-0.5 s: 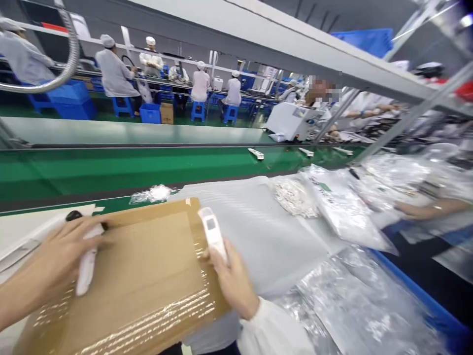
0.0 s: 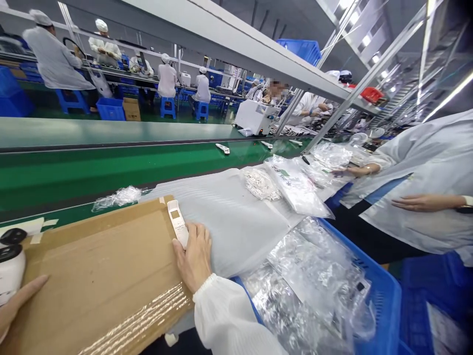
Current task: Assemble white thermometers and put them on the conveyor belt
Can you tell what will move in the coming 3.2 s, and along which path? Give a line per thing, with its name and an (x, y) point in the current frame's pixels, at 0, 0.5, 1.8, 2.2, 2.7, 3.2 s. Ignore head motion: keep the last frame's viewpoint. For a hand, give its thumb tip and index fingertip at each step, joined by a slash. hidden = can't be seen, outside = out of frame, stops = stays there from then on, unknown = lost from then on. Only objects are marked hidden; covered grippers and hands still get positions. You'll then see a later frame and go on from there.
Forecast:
white thermometer body with green circuit board: (73, 300) (118, 322) (83, 220) (99, 214) (107, 216) (135, 232)
right hand: (179, 242)/(185, 226) (146, 303)/(143, 295) (156, 190)/(153, 187) (167, 197)/(173, 200) (109, 213)/(113, 209) (149, 191)/(136, 212)

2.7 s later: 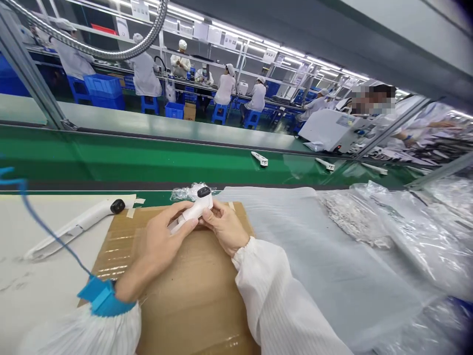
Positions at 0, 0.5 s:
white thermometer body with green circuit board: (194, 210) (211, 235)
left hand: (194, 217)/(194, 204) (207, 241)/(202, 233)
right hand: (202, 209)/(197, 204) (233, 194)/(217, 213)

